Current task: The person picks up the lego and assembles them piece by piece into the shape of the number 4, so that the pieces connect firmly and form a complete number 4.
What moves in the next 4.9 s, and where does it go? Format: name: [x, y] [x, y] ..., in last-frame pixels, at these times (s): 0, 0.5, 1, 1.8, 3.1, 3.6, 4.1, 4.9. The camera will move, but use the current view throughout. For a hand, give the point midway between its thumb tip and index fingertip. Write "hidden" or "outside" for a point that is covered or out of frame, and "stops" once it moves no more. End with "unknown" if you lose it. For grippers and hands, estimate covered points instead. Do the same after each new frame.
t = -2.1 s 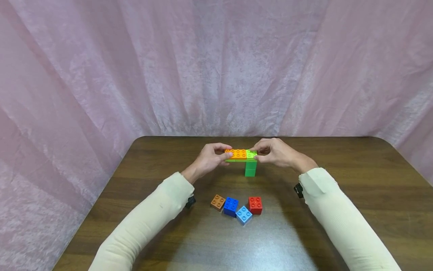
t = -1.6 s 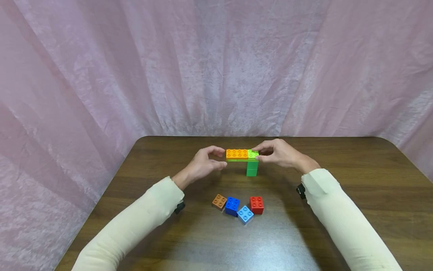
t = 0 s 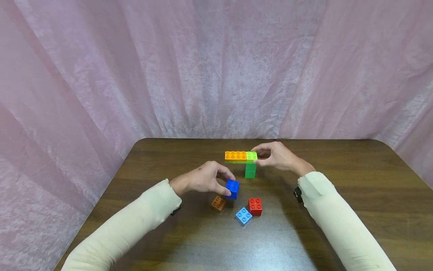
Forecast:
dark blue lego brick: [232, 189] [238, 157] [244, 149] [249, 149] [242, 151] [243, 151] [249, 151] [253, 152]
left hand: [231, 187] [237, 156] [243, 147] [247, 147] [240, 149] [241, 149] [245, 149] [224, 158]
right hand: [251, 158] [250, 161] [250, 162] [250, 162] [244, 164] [244, 163] [248, 165] [251, 165]

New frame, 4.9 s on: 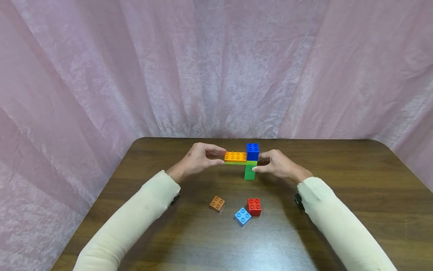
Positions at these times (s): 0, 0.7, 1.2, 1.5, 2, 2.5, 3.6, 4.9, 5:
green and orange lego assembly: [249, 163] [249, 164] [242, 184] [247, 184] [241, 170] [243, 164] [247, 159] stops
dark blue lego brick: [252, 152] [251, 152] [234, 169] [238, 171] [236, 157] [241, 151] [250, 148] stops
red lego brick: [254, 207] [254, 207] [254, 207] [254, 207] [254, 207] [254, 207] [269, 231] [233, 177] [232, 173]
left hand: [224, 158] [223, 159] [230, 167] [235, 170] [234, 156] [234, 150] [269, 227] [233, 173] [231, 169]
right hand: [250, 165] [249, 159] [243, 165] [244, 165] [238, 159] [241, 151] [248, 149] stops

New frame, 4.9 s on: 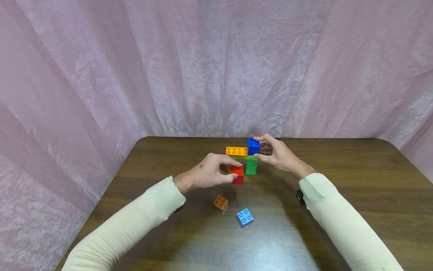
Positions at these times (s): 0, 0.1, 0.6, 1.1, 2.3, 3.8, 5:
red lego brick: [237, 175] [236, 171] [231, 154] [230, 145] stops
brown lego brick: [221, 203] [221, 203] [221, 203] [221, 203] [221, 203] [222, 202] [231, 171]
left hand: [236, 172] [235, 168] [231, 150] [230, 141] [232, 150] [223, 198] [228, 172]

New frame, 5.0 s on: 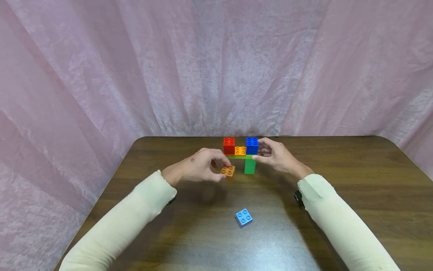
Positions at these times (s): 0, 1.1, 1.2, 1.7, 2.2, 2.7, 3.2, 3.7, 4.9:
brown lego brick: [228, 172] [229, 138] stops
light blue lego brick: [244, 218] [244, 218] [244, 218] [244, 218] [244, 218] [244, 218] [245, 217] [255, 162] [254, 140]
left hand: [225, 173] [227, 140] [228, 142] stops

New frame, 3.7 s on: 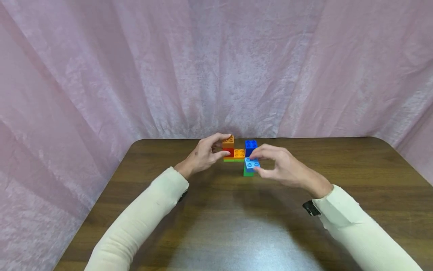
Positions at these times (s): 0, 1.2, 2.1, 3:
green and orange lego assembly: [243, 160] [248, 161] [249, 167] [250, 178]
dark blue lego brick: [251, 148] [251, 153] [251, 156] [251, 165]
red lego brick: [229, 152] [228, 153] [228, 157] [230, 164]
brown lego brick: [229, 141] [228, 142] [227, 144] [230, 155]
light blue lego brick: [252, 164] [251, 142] [251, 144] [250, 156]
left hand: [228, 146] [228, 146] [227, 149] [227, 158]
right hand: [249, 167] [250, 144] [250, 147] [252, 159]

